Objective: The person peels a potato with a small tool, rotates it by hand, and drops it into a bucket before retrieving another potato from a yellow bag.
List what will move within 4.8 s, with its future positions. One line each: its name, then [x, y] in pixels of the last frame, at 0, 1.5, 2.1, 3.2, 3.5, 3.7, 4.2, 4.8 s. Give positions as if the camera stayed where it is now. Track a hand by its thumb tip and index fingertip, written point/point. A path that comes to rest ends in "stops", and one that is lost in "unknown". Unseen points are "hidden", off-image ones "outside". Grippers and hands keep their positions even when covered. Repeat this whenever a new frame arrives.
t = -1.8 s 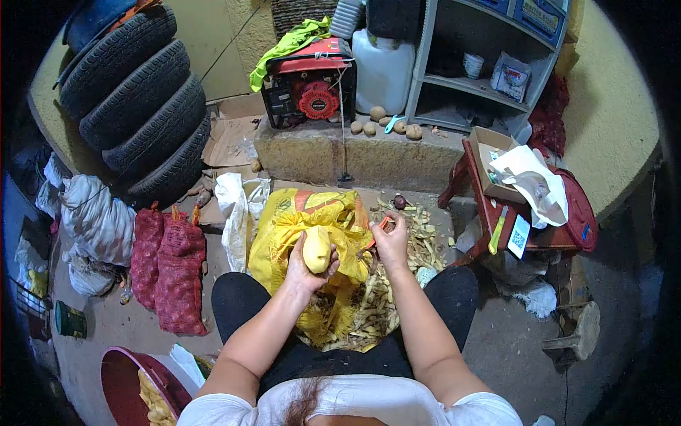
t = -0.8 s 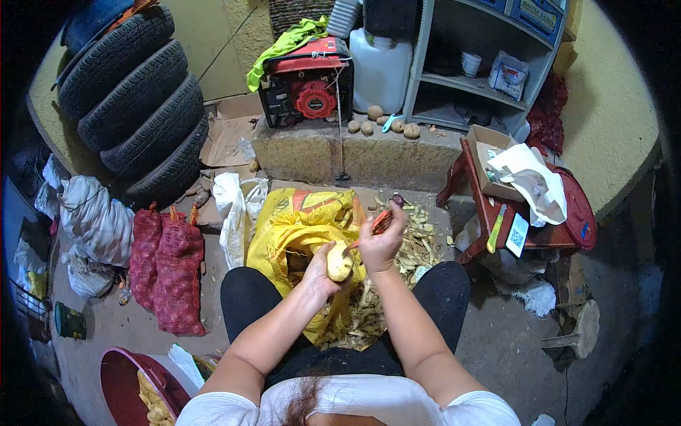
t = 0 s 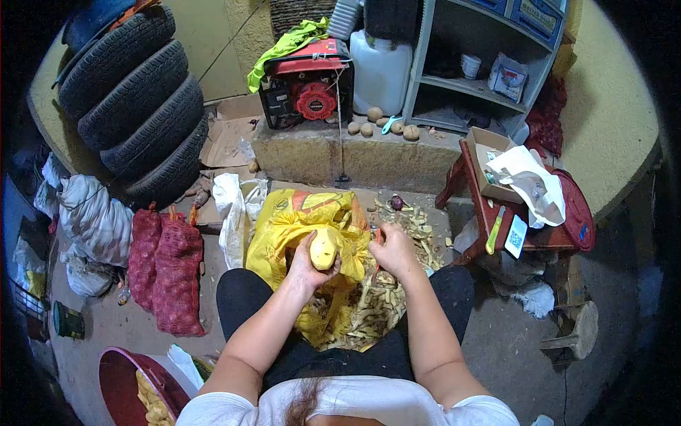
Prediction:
large peeled potato: [323, 249] [345, 264] [349, 273] [120, 406] hidden hidden hidden hidden
orange vegetable peeler: [378, 241] [363, 233] [370, 231] [449, 354] [463, 333] [453, 339] [459, 296] [439, 253]
left hand: [312, 230]/[330, 236] [340, 246]/[352, 247] [344, 250]/[358, 254] [127, 406]/[115, 408] [139, 402]/[128, 404] [91, 321]/[77, 318] [311, 279]/[308, 277] [306, 304]/[303, 301]
right hand: [375, 243]/[380, 225] [362, 225]/[376, 208] [372, 221]/[385, 204] [440, 339]/[434, 346] [455, 312]/[450, 305] [451, 321]/[451, 305] [463, 267]/[450, 252] [433, 231]/[419, 232]

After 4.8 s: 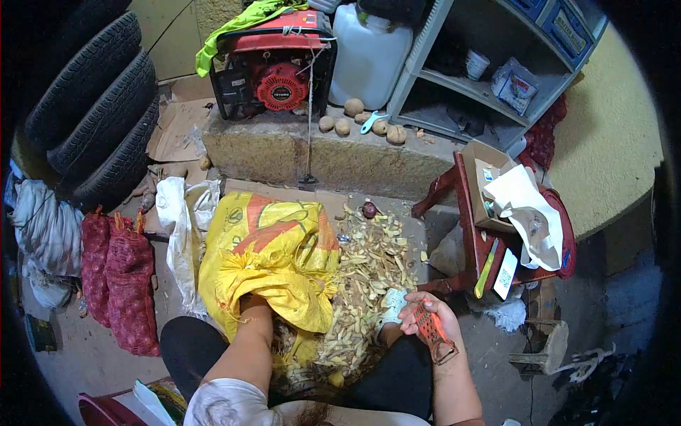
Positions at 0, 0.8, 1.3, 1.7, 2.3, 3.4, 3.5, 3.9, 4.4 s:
small brown potato: hidden [313, 357] [304, 339] [303, 329] [308, 337] [308, 344] [311, 344] [311, 350] [294, 334]
orange vegetable peeler: [432, 330] [396, 327] [327, 320] [337, 309] [333, 316] [329, 317] [331, 317] [355, 294] [348, 314]
left hand: [267, 338]/[265, 332] [300, 347]/[319, 335] [307, 355]/[305, 321] [290, 319]/[303, 314] [298, 320]/[313, 321] [294, 325]/[309, 326] [293, 324]/[308, 323] [300, 334]/[309, 334] [279, 315]/[297, 317]
right hand: [429, 302]/[409, 299] [389, 311]/[383, 305] [318, 300]/[316, 296] [333, 296]/[337, 286] [339, 298]/[349, 291] [334, 300]/[341, 299] [333, 300]/[339, 297] [358, 277]/[356, 277] [342, 301]/[347, 285]

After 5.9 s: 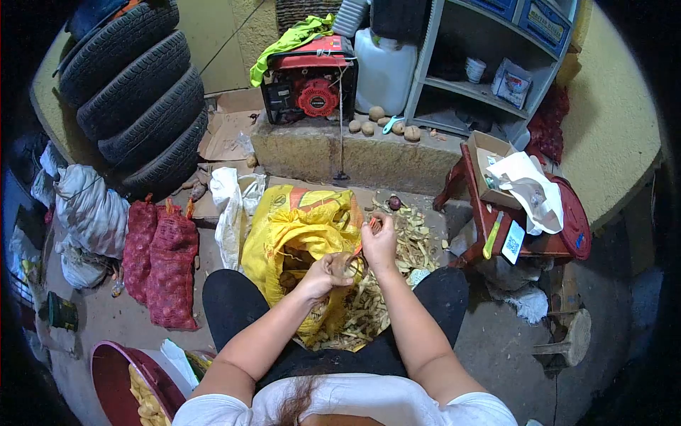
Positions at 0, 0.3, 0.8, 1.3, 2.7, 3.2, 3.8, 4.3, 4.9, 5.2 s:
small brown potato: [342, 267] [350, 277] [347, 270] [345, 271] [349, 273] [342, 267] [346, 276] [344, 263] [335, 265] [331, 258]
orange vegetable peeler: [363, 242] [372, 240] [373, 238] [366, 243] [362, 247] [385, 239] [379, 238] [364, 249] [372, 243] [374, 249]
left hand: [352, 283]/[349, 257] [355, 299]/[358, 267] [357, 286]/[349, 260] [356, 287]/[355, 263] [359, 287]/[349, 259] [351, 284]/[344, 255] [349, 299]/[352, 264] [356, 274]/[345, 252] [348, 278]/[339, 252] [343, 272]/[333, 246]
right hand: [366, 223]/[376, 215] [375, 221]/[383, 215] [375, 222]/[383, 216] [368, 227]/[377, 220] [362, 229]/[372, 220] [389, 217]/[395, 210] [379, 220]/[385, 218] [358, 236]/[354, 240] [369, 226]/[368, 228] [365, 229]/[363, 233]

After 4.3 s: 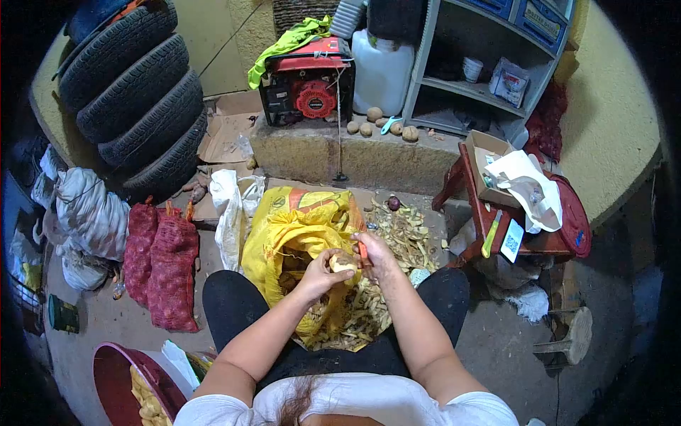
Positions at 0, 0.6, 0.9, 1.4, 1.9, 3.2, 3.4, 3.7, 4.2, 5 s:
small brown potato: [343, 263] [333, 264] [329, 258] [333, 259] [346, 271] [341, 267] [338, 265] [340, 267] [350, 272] [342, 266]
orange vegetable peeler: [362, 249] [370, 243] [372, 249] [365, 245] [357, 241] [384, 236] [363, 272] [374, 240] [366, 241] [384, 234]
left hand: [354, 273]/[343, 252] [346, 278]/[337, 252] [341, 271]/[331, 246] [344, 274]/[332, 248] [353, 288]/[345, 262] [352, 284]/[342, 257] [350, 281]/[342, 255] [351, 283]/[342, 256] [362, 289]/[352, 263] [327, 249]/[347, 253]
right hand: [356, 236]/[352, 240] [367, 226]/[366, 228] [363, 229]/[361, 233] [358, 231]/[364, 229] [359, 227]/[372, 212] [389, 222]/[395, 220] [351, 254]/[343, 251] [374, 227]/[382, 218] [367, 226]/[381, 216] [388, 218]/[395, 214]

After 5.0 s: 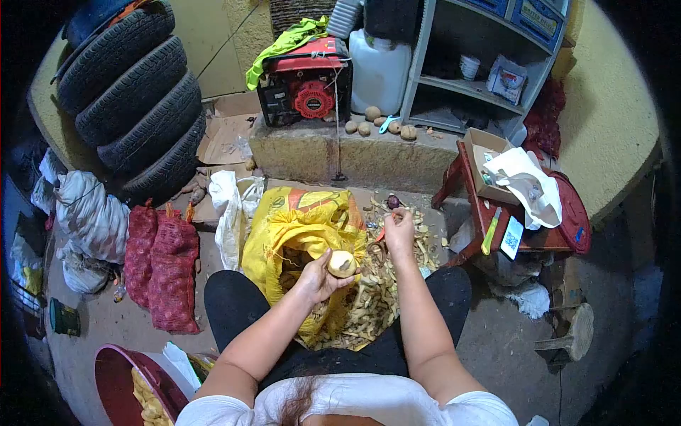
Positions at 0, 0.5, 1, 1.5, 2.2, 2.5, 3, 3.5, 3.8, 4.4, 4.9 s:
small brown potato: [342, 264] [347, 271] [337, 257] [338, 258] [337, 254] [332, 249] [320, 239] [317, 238] stops
orange vegetable peeler: [383, 232] [366, 241] [369, 240] [451, 231] [485, 263] [486, 253] hidden hidden hidden [382, 306] [381, 306]
yellow-green handled knife: [492, 231] [492, 231] [492, 231] [492, 231] [494, 226] [490, 212] [334, 252] [336, 257] [337, 258] [348, 258] [343, 266]
left hand: [327, 247]/[346, 252] [331, 251]/[341, 256] [323, 246]/[334, 247] [332, 256]/[338, 248] [343, 266]/[340, 240] [336, 261]/[332, 236] [331, 256]/[319, 223] [329, 252]/[315, 223] [331, 250]/[318, 225] [317, 243]/[315, 224] [323, 256]/[322, 227]
right hand: [387, 216]/[394, 212] [371, 224]/[382, 218] [368, 226]/[371, 228] [467, 200]/[467, 201] [486, 241]/[493, 244] [486, 206]/[485, 209] [349, 277]/[358, 272] [349, 280]/[357, 275] [350, 279]/[357, 274] [350, 281]/[350, 290] [348, 291]/[350, 296]

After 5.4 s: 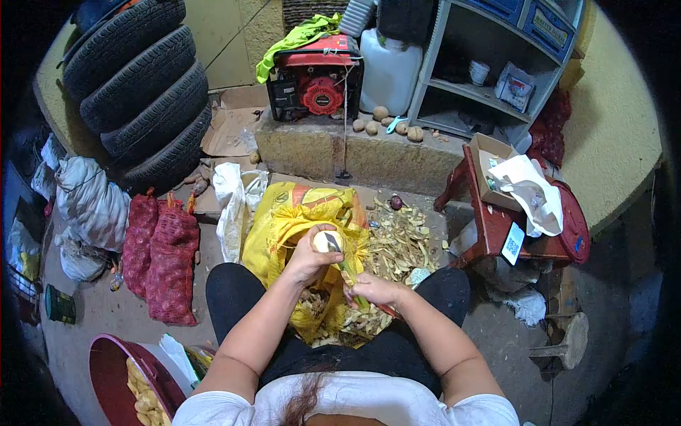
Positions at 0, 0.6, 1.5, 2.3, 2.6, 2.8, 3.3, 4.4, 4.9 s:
small brown potato: [327, 243] [331, 243] [333, 243] [326, 237] [322, 238] [325, 241] [330, 245] [333, 250] [345, 256]
orange vegetable peeler: [385, 308] [376, 302] hidden hidden hidden hidden [381, 296] [488, 251] [379, 233]
yellow-green handled knife: [346, 272] [360, 256] [352, 253] [346, 257] [349, 250] [350, 258] [362, 261] [496, 222] [499, 242]
left hand: [343, 259]/[334, 231] [324, 231]/[333, 230] [322, 231]/[334, 228] [334, 242]/[327, 225] [331, 237]/[324, 227] [305, 226]/[323, 226] [321, 233]/[330, 231] [327, 235]/[343, 244] [336, 244]/[350, 247]
right hand: [351, 293]/[351, 298] [365, 263]/[363, 274] [350, 265]/[357, 260] [350, 275]/[362, 274] [352, 269]/[366, 270] [353, 263]/[360, 268] [357, 256]/[353, 273] [503, 224]/[507, 225] [378, 214]/[380, 222]

